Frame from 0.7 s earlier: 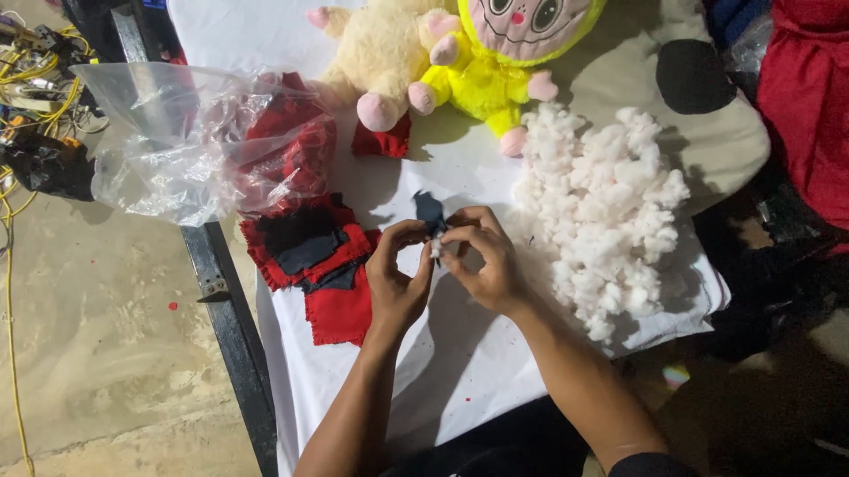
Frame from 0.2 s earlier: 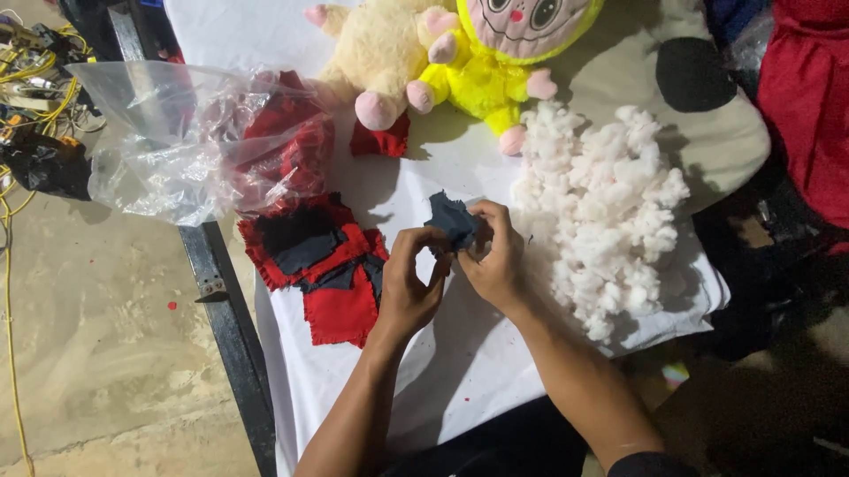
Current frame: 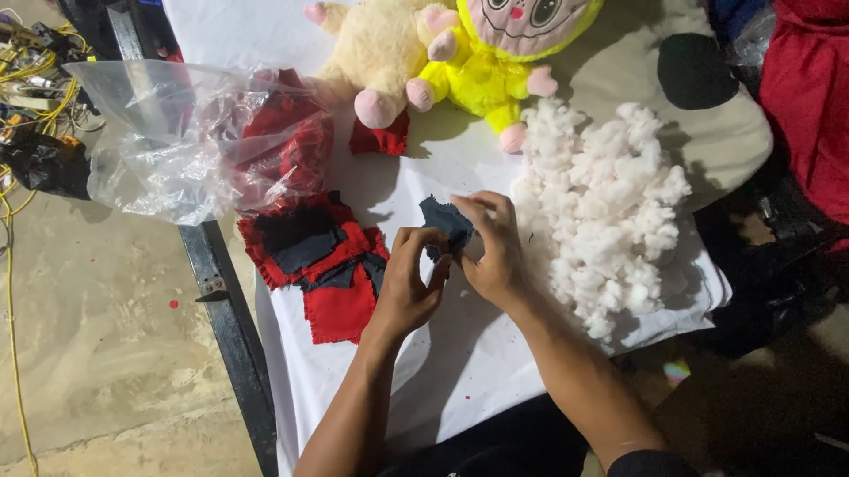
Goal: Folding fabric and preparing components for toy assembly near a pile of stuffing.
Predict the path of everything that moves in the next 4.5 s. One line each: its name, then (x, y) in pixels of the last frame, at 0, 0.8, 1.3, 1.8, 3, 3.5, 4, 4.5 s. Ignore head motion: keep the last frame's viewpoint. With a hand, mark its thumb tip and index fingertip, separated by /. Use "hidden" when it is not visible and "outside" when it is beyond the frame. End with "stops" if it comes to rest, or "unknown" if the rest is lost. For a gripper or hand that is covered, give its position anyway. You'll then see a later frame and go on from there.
dark navy fabric pouch: (447, 225) (438, 247) (438, 254) (445, 228) (431, 232) (424, 226) (432, 239) (434, 230)
left hand: (447, 258)/(447, 238) (421, 237)/(424, 230) (425, 238)/(428, 235) (437, 244)/(424, 207) (438, 252)/(435, 217) (436, 245)/(418, 208) (450, 258)/(442, 222) (438, 248)/(421, 213)
right hand: (453, 235)/(453, 198) (438, 264)/(450, 227) (440, 272)/(450, 264) (450, 249)/(473, 250) (448, 254)/(450, 265) (448, 246)/(450, 228) (454, 246)/(442, 256) (454, 241)/(456, 252)

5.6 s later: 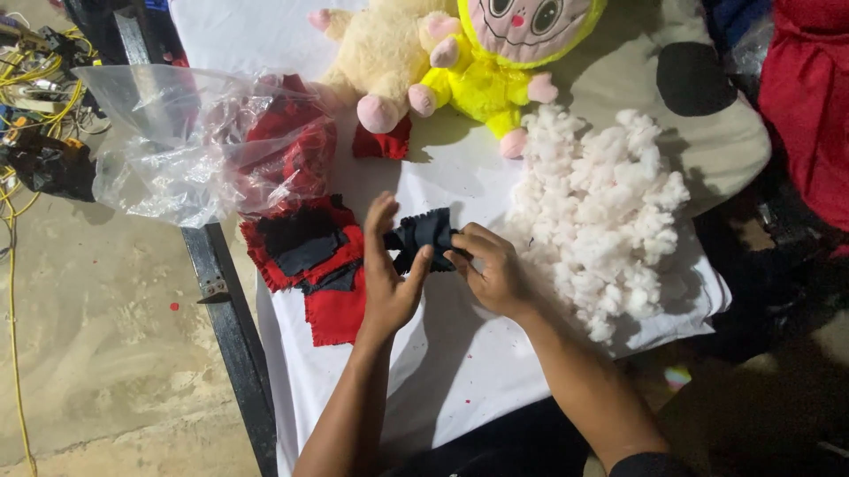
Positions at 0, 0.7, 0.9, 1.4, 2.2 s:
left hand: (427, 244)/(391, 200) (431, 245)/(423, 246) (425, 242)/(421, 245) (430, 245)/(427, 245) (428, 247)/(428, 252)
right hand: (450, 248)/(446, 252) (441, 255)/(435, 247) (454, 248)/(456, 236) (478, 238)/(498, 201) (490, 220)/(481, 215)

